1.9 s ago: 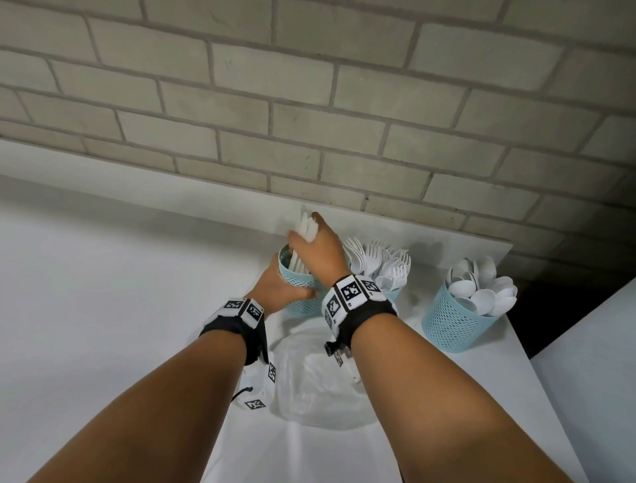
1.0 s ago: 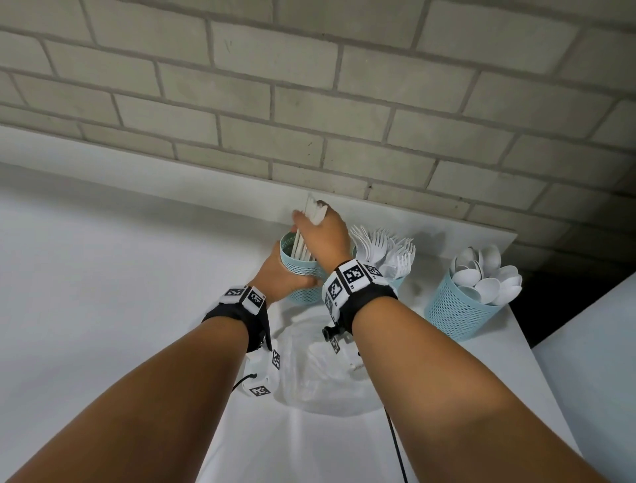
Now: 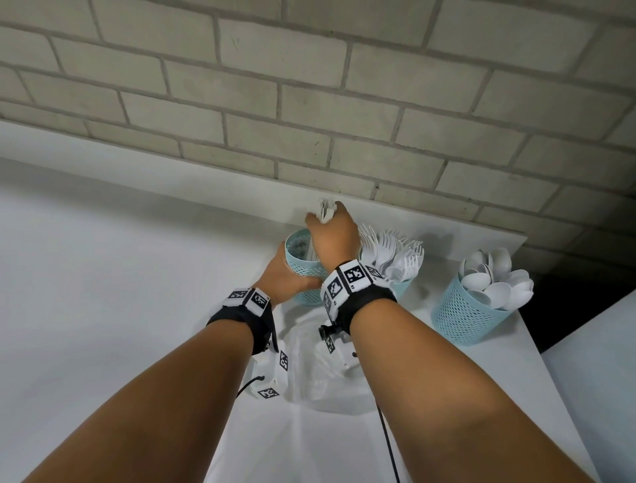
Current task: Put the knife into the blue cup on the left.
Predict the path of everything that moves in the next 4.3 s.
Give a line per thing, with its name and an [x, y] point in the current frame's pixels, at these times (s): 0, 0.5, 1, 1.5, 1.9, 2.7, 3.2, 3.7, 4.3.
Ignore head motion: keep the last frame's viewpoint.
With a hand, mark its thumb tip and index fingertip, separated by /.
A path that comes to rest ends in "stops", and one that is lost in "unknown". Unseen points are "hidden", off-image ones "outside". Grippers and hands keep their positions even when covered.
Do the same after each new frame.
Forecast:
bunch of white plastic forks: [392, 255] [392, 255] [392, 255] [392, 255] [392, 251] [382, 253] [372, 242] [388, 252] [374, 249]
left hand: [329, 283]/[310, 239] [330, 285]/[306, 239] [319, 270]/[275, 208] [377, 317]/[359, 299] [415, 307]/[360, 244] [402, 299]/[366, 253] [400, 298]/[360, 245] [400, 298]/[364, 249] [398, 298]/[364, 249]
right hand: [308, 211]/[323, 207] [288, 215]/[336, 182] [366, 199]/[403, 173] [364, 279]/[432, 228] [367, 262]/[437, 221] [373, 232]/[378, 225] [350, 244]/[376, 206] [384, 219]/[408, 199] [362, 240]/[369, 214]

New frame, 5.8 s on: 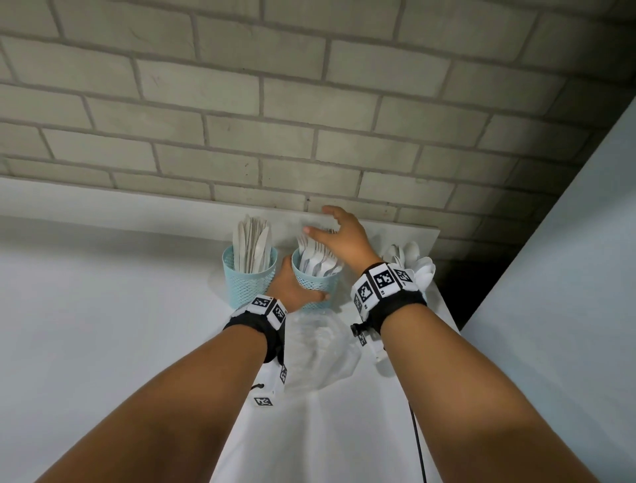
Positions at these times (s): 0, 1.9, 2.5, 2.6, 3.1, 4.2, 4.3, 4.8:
bunch of white plastic spoons: [411, 263] [379, 256] [381, 257] [381, 254] [379, 254] [377, 258] [381, 258] [388, 257]
left hand: [335, 296]/[301, 257] [397, 299]/[372, 265] [401, 300]/[366, 262] [401, 301]/[366, 262] stops
right hand: [305, 226]/[322, 208] [361, 261]/[375, 234] [383, 236]/[388, 230] [374, 238]/[382, 227] [369, 244]/[373, 241] [367, 242]/[371, 232] [372, 243]/[375, 232] [388, 225]/[395, 215]

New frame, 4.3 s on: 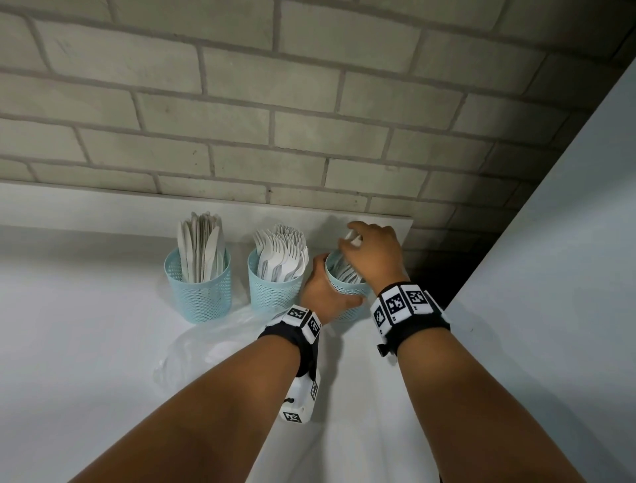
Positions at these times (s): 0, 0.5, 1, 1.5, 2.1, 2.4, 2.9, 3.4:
bunch of white plastic spoons: [347, 258] [354, 258] [360, 265] stops
clear plastic bag: [214, 348] [214, 348] [214, 348] [214, 348] [242, 379] [252, 358] [253, 343] [269, 330]
left hand: [364, 300]/[332, 256] [365, 301]/[330, 259] [325, 308]/[295, 331] [171, 318]/[148, 328] [261, 318]/[232, 313] [261, 312]/[259, 320] [246, 302]/[235, 332] [255, 297]/[275, 332]
right hand: [338, 240]/[342, 227] [355, 220]/[363, 208] [403, 255]/[407, 259] [340, 312]/[334, 323] [271, 314]/[228, 378] [266, 320]/[249, 359] [261, 291]/[249, 302] [273, 286]/[253, 319]

